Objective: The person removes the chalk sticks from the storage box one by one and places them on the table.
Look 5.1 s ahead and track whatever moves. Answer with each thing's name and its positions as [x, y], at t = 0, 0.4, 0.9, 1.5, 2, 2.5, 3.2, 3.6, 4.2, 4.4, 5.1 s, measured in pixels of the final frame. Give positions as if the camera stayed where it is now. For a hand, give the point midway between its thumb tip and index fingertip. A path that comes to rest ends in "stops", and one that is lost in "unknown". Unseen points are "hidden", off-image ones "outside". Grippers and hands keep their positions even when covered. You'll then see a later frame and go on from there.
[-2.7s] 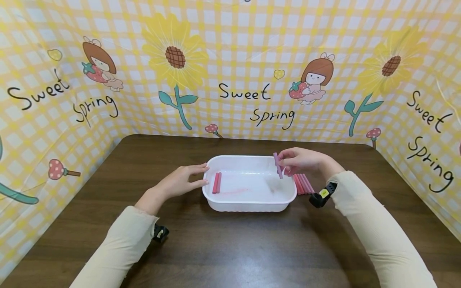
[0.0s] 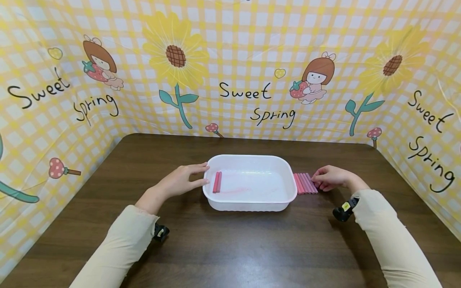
right hand: [303, 180] [299, 173] [284, 163] [265, 161] [250, 163] [238, 164] [224, 170] [220, 172] [215, 179] stops

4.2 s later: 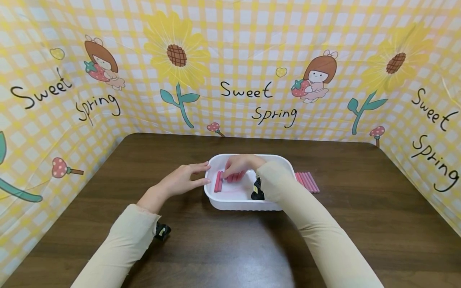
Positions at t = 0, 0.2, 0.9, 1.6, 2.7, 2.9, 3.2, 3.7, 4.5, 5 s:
dusty pink chalk stick: [220, 182] [220, 182] [222, 181] [229, 176] [248, 167] [251, 166] [259, 165] [273, 164] [293, 162] [311, 167]
right hand: [217, 178] [215, 179] [216, 179] [222, 176] [239, 165] [242, 164] [250, 163] [263, 163] [284, 161] [302, 164]

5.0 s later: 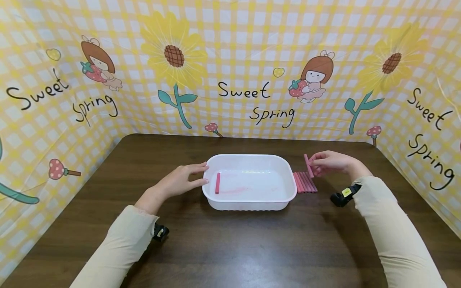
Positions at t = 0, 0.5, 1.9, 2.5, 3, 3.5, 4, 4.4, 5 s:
dusty pink chalk stick: [308, 166] [314, 175] [315, 181] stops
right hand: [300, 164] [305, 174] [292, 162] [268, 160] [246, 163] [230, 167] [219, 171] [213, 175] [211, 181]

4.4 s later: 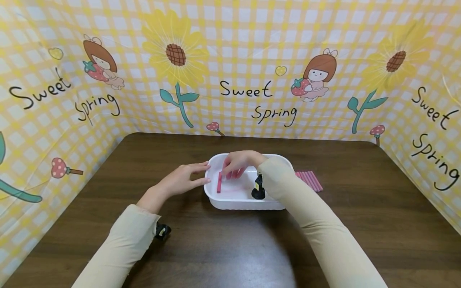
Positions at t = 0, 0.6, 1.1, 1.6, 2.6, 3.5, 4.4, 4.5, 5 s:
coral red chalk stick: [220, 182] [219, 183] [222, 181] [229, 174] [258, 163] [284, 163] [315, 166] [318, 168] [322, 176]
right hand: [215, 175] [212, 180] [214, 180] [221, 174] [249, 162] [275, 161] [305, 163] [308, 165] [312, 172]

